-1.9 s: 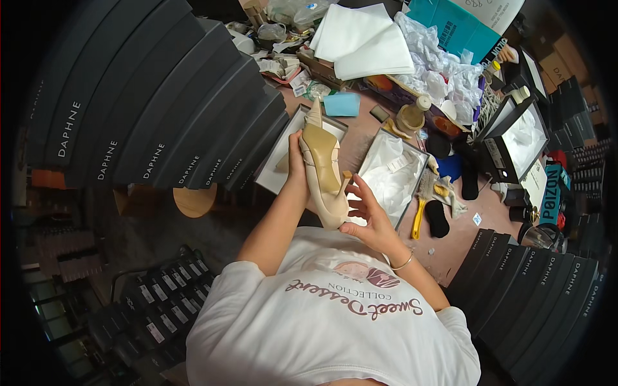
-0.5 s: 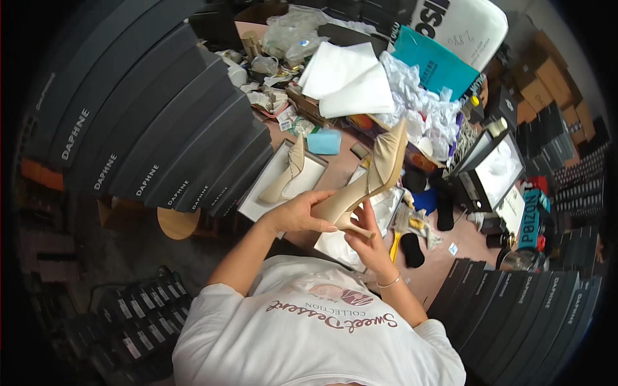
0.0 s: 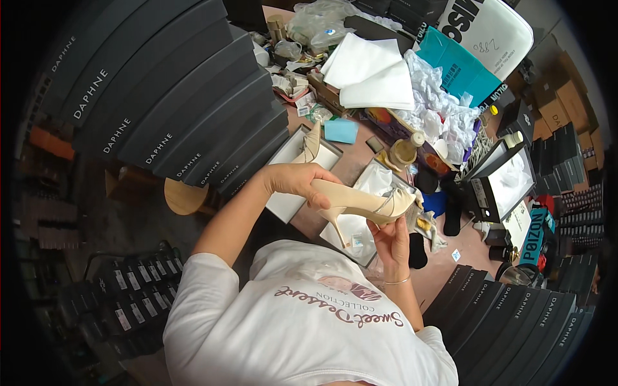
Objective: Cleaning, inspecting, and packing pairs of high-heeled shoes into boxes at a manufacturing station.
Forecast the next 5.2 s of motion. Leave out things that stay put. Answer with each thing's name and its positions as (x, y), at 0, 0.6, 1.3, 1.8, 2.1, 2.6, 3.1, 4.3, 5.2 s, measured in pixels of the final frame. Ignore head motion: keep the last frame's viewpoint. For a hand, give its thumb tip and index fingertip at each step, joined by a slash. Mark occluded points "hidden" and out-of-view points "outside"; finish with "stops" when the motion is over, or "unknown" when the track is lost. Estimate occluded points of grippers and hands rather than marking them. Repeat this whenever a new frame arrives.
beige high-heeled shoe: (365, 204) (376, 217) (369, 207) (355, 189) stops
left hand: (325, 210)/(341, 194) (340, 224)/(344, 219) (348, 220)/(358, 215) (339, 221)/(344, 207) (341, 228)/(341, 211) (340, 227)/(343, 212) (340, 225)/(343, 211) (345, 221)/(340, 205) (327, 190)/(351, 206)
right hand: (402, 216)/(395, 198) (412, 213)/(405, 204) (395, 205)/(403, 191) (349, 241)/(353, 232) (349, 239)/(352, 233) (349, 240)/(351, 235) (351, 240)/(354, 233) (355, 242)/(359, 235) (349, 266)/(354, 267)

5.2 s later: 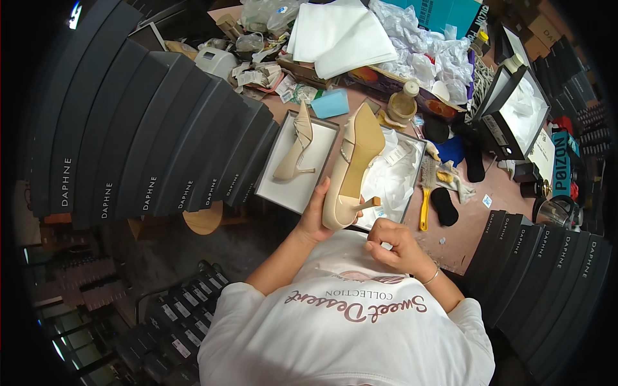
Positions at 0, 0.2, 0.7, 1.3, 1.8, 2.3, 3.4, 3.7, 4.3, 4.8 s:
beige high-heeled shoe: (352, 164) (350, 166) (350, 158) (357, 159) (344, 169) (343, 173) (370, 180) (403, 229) (467, 247) (474, 243)
left hand: (325, 176)/(357, 184) (324, 178)/(353, 184) (348, 205)/(339, 184) (354, 210)/(341, 187) (319, 188)/(346, 187) (314, 183)/(352, 191) (349, 228)/(336, 183) (359, 219)/(370, 199) (384, 201)/(385, 178) (403, 236)/(401, 227)
right hand: (369, 249)/(375, 248) (372, 235)/(375, 232) (362, 222)/(362, 211) (362, 222)/(368, 221) (383, 240)/(385, 243) (371, 232)/(367, 233) (342, 231)/(380, 199) (373, 250)/(416, 238) (457, 264)/(468, 255) (404, 210)/(408, 195)

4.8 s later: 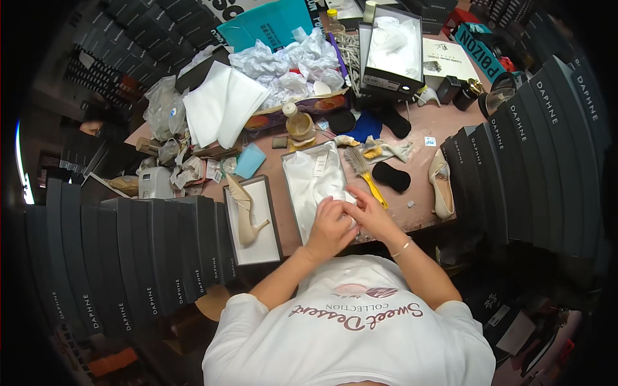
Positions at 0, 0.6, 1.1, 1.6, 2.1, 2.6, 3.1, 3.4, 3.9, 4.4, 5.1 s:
beige high-heeled shoe: (441, 185) (441, 185) (441, 185) (441, 185) (441, 185) (434, 191) (374, 249) (360, 262) hidden hidden hidden
thin white shoe bag: (323, 198) (270, 237) (282, 201) (261, 149) (328, 178) (337, 182) (347, 210) (332, 227) (394, 251) (440, 199) (419, 195)
thin white shoe bag: hidden hidden hidden (325, 207) (325, 207) (325, 207) (325, 207) (325, 207) (325, 207) (325, 207) (323, 190)
left hand: (357, 228)/(349, 222) (295, 196)/(296, 178) (262, 161)/(267, 155) (207, 120)/(212, 116) (289, 182)/(290, 179) (323, 177)/(321, 171) (330, 212)/(330, 205) (336, 228)/(338, 221) (385, 300)/(396, 293) (421, 267)/(428, 250) (299, 219)/(305, 213)
right hand: (345, 207)/(345, 193) (284, 217)/(287, 216) (293, 157)/(293, 143) (336, 205)/(344, 178) (354, 202)/(366, 178) (437, 216)/(436, 201) (399, 253)/(379, 245) (397, 278)/(373, 268) (388, 261)/(394, 236) (432, 212)/(436, 198) (328, 200)/(335, 189)

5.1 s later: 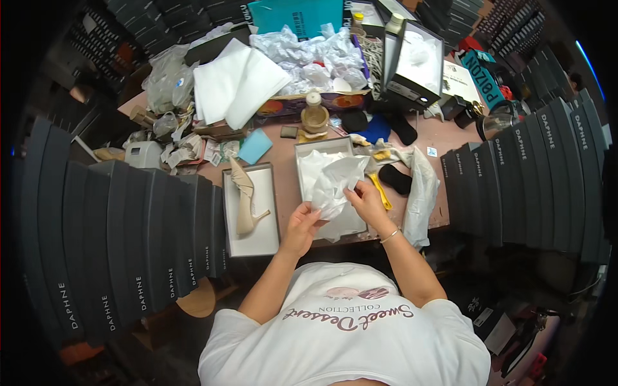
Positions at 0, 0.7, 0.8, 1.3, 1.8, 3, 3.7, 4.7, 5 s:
beige high-heeled shoe: (244, 195) (247, 188) (249, 192) (293, 194) (346, 197) hidden hidden hidden hidden
thin white shoe bag: (334, 185) (225, 273) (230, 270) (234, 229) (327, 160) (357, 194) (339, 187) (285, 188) (347, 201)
left hand: (316, 211)/(321, 205) (199, 270)/(201, 267) (205, 264)/(208, 262) (219, 185)/(219, 182) (309, 160)/(314, 153) (326, 268)/(333, 221) (351, 258)/(348, 230) (267, 202)/(267, 192) (338, 243)/(320, 212)
right hand: (344, 195)/(350, 186) (242, 227)/(248, 211) (250, 222)/(262, 205) (327, 212)/(313, 199) (368, 199)/(347, 198) (347, 224)/(355, 199) (344, 225)/(346, 202) (284, 234)/(274, 214) (370, 223)/(364, 203)

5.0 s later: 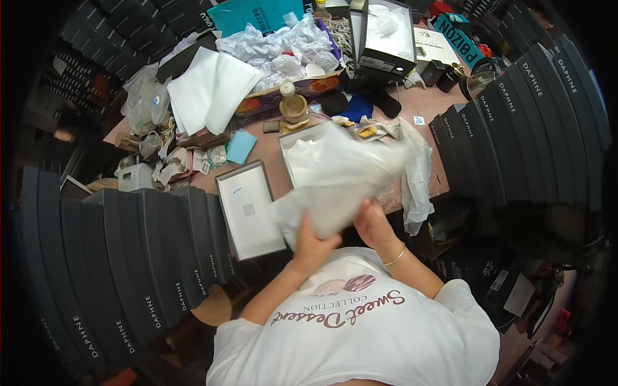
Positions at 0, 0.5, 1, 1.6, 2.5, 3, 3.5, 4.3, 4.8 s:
thin white shoe bag: (338, 183) (396, 204) (426, 199) (332, 200) (364, 147) (351, 161) (311, 173) (312, 169) (317, 165)
white tissue paper sheet: (304, 157) (304, 157) (304, 157) (304, 157) (322, 135) (313, 175) (322, 180) (340, 172) (331, 173)
small white paper tag: (324, 150) (324, 150) (319, 150) (254, 189) stops
left hand: (334, 227)/(309, 199) (366, 227)/(372, 186) (314, 155)/(311, 146) (297, 155)/(292, 146) (299, 134)/(306, 120) (278, 200)/(265, 193) (259, 223)/(262, 217) (327, 199)/(320, 176) (332, 198)/(321, 168)
right hand: (363, 202)/(354, 182) (405, 212)/(382, 203) (426, 204)/(407, 195) (336, 223)/(331, 209) (373, 174)/(365, 157) (366, 181)/(360, 159) (320, 195)/(323, 177) (365, 181)/(366, 173) (439, 219)/(451, 202)

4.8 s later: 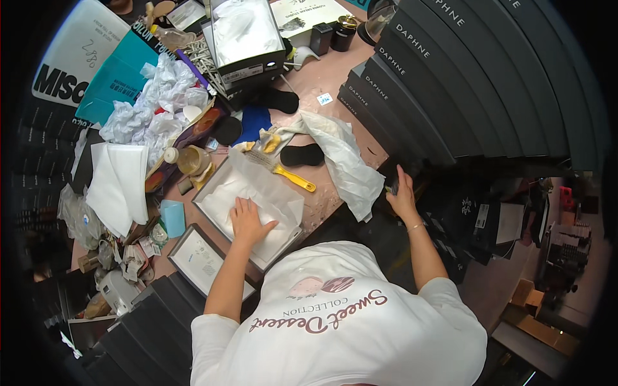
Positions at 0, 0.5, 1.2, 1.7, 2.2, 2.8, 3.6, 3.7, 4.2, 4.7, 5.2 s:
thin white shoe bag: (346, 164) (355, 158) (161, 289) (222, 205) (218, 230) (218, 230) (218, 230) (218, 230) hidden hidden hidden
white tissue paper sheet: (261, 198) (255, 196) (242, 214) (242, 214) (242, 214) (242, 214) (242, 214) (242, 214) hidden hidden hidden
dark gray shoebox base: (247, 207) (247, 207) (247, 207) (247, 207) (247, 207) (247, 207) (247, 207) (247, 207) (245, 236) (568, 153) hidden
dark gray shoebox lid: (207, 262) (207, 262) (207, 262) (207, 262) (207, 262) (207, 262) (251, 203) (276, 200) (247, 228) hidden hidden
small white paper tag: (203, 251) (203, 251) (203, 251) (203, 251) (207, 237) (268, 196) hidden hidden hidden hidden hidden
left hand: (273, 221)/(249, 198) (285, 197)/(286, 189) (208, 267)/(195, 253) (249, 203)/(247, 193) (218, 241)/(200, 245) (233, 237)/(216, 237) (263, 261)/(267, 250) (287, 247)/(264, 239) (249, 256)/(250, 249) unknown
right hand: (390, 190)/(395, 168) (366, 114)/(356, 107) (262, 312)/(246, 310) (258, 214)/(254, 178) (276, 243)/(263, 224) (300, 189)/(295, 168) (283, 183)/(272, 181) (296, 179)/(289, 171) (264, 228)/(264, 202) unknown

